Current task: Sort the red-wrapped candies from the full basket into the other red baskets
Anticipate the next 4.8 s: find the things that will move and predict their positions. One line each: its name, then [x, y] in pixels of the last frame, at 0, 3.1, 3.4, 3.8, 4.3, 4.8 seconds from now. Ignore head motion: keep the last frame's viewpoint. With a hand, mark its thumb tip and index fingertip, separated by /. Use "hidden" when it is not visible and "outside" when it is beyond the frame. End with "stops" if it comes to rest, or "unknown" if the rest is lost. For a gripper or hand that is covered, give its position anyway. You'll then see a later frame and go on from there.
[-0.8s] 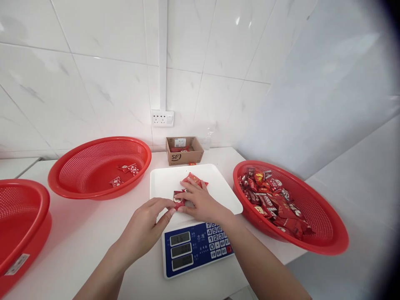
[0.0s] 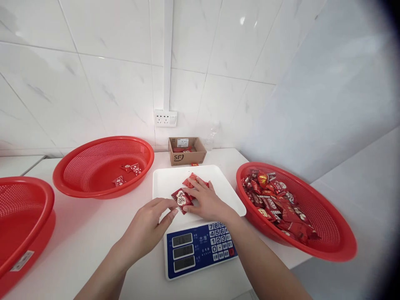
red plastic basket: [19, 227] outside outside outside stops
dark red candy with white oval label: [182, 199] [191, 206] [191, 206] [191, 206] [197, 208] [173, 203]
left hand: [174, 210]/[178, 210] [71, 210]/[68, 187] [32, 210]/[68, 194] [101, 210]/[115, 192] [190, 209]/[201, 206] [168, 187]/[169, 178]

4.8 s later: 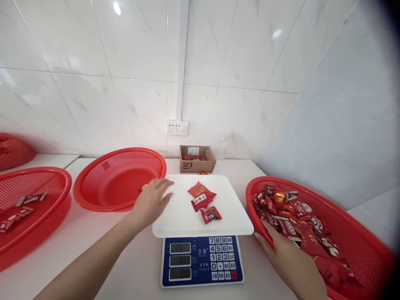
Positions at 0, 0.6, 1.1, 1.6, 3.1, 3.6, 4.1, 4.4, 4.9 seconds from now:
dark red candy with white oval label: [167, 207] [129, 196] stops
red candy with white rectangular label: [201, 200] [183, 184] [140, 177] stops
red and black candy: [211, 215] [211, 215] [216, 212] [168, 183] [110, 178] stops
red candy with yellow label: hidden hidden hidden hidden hidden hidden hidden [275, 195] [191, 195]
red candy with small white circle: hidden hidden hidden hidden hidden hidden hidden [276, 218] [178, 210]
left hand: [170, 191]/[173, 183] [177, 191]/[183, 182] [217, 227]/[221, 219] [163, 190]/[173, 186] unknown

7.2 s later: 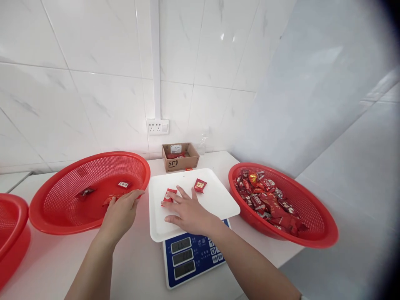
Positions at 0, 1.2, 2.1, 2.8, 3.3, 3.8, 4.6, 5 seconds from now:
red candy with small white circle: [169, 196] [181, 193] stops
dark red candy with white oval label: hidden hidden [180, 220] [189, 213] [194, 217] stops
red and black candy: hidden hidden [192, 228] [204, 213] [212, 200] [194, 199] [199, 205] [203, 208]
left hand: [135, 197]/[144, 192] [157, 205]/[158, 192] [179, 213]/[180, 196] [175, 212]/[178, 205] [171, 210]/[173, 204] [172, 212]/[175, 204] [171, 214]/[175, 205] [168, 210]/[169, 203]
right hand: [166, 217]/[161, 203] [244, 200]/[240, 199] [178, 230]/[176, 205] [193, 208]/[197, 220] [206, 200]/[203, 189] [204, 199]/[197, 185] [193, 196]/[191, 191] [240, 190]/[238, 192]

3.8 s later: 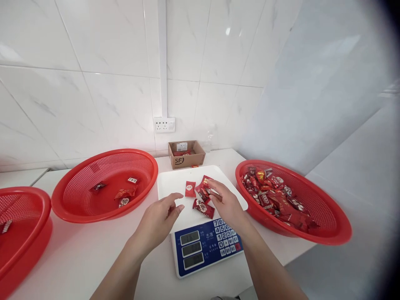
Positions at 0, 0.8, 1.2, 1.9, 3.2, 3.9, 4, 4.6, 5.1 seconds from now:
red and black candy: [202, 193] [207, 199] [211, 202] [211, 202] hidden hidden hidden [205, 195] hidden
right hand: [211, 194]/[205, 180] [201, 191]/[199, 186] [248, 186]/[245, 188] unknown

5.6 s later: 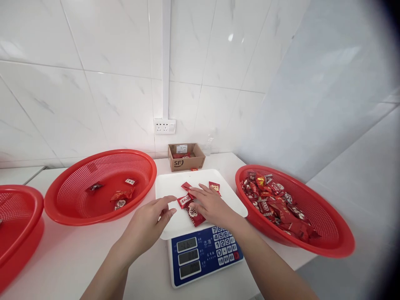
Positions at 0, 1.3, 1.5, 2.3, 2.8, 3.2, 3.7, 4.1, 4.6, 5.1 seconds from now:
red candy with yellow label: [214, 187] [214, 187] [214, 187] [207, 189] stops
left hand: [172, 209]/[176, 201] [173, 211]/[177, 202] [172, 211]/[177, 203] [172, 211]/[177, 203] [173, 212]/[178, 204] [173, 213]/[178, 204] [174, 214]/[181, 205] [177, 217]/[183, 208] [176, 217]/[182, 207] [174, 214]/[180, 206]
right hand: [190, 203]/[187, 191] [192, 231]/[187, 213] [196, 227]/[191, 211] [198, 206]/[197, 193] [189, 207]/[186, 197] [192, 199]/[192, 188] [207, 202]/[206, 191] [210, 207]/[207, 199] [199, 205]/[198, 193] [208, 206]/[204, 193]

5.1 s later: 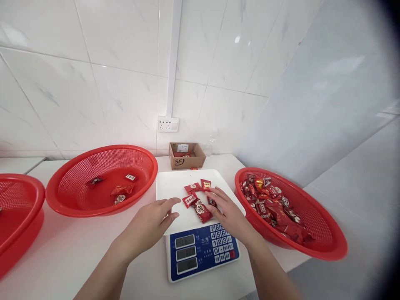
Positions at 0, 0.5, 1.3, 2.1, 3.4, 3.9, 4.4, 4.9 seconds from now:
red plastic basket: [102, 181] [102, 181] [107, 196] [104, 185] [90, 172] [97, 172] stops
left hand: [176, 211]/[182, 203] [156, 198]/[157, 189] [80, 212]/[79, 213] [79, 194]/[79, 202] [108, 192]/[108, 194] [137, 205]/[139, 197] [191, 203]/[188, 199] [189, 198]/[188, 202]
right hand: [208, 204]/[205, 192] [248, 205]/[245, 196] [247, 208]/[243, 198] [249, 205]/[245, 198] [250, 201]/[248, 198] [251, 203]/[246, 200] [251, 206]/[246, 200] [251, 206]/[246, 200]

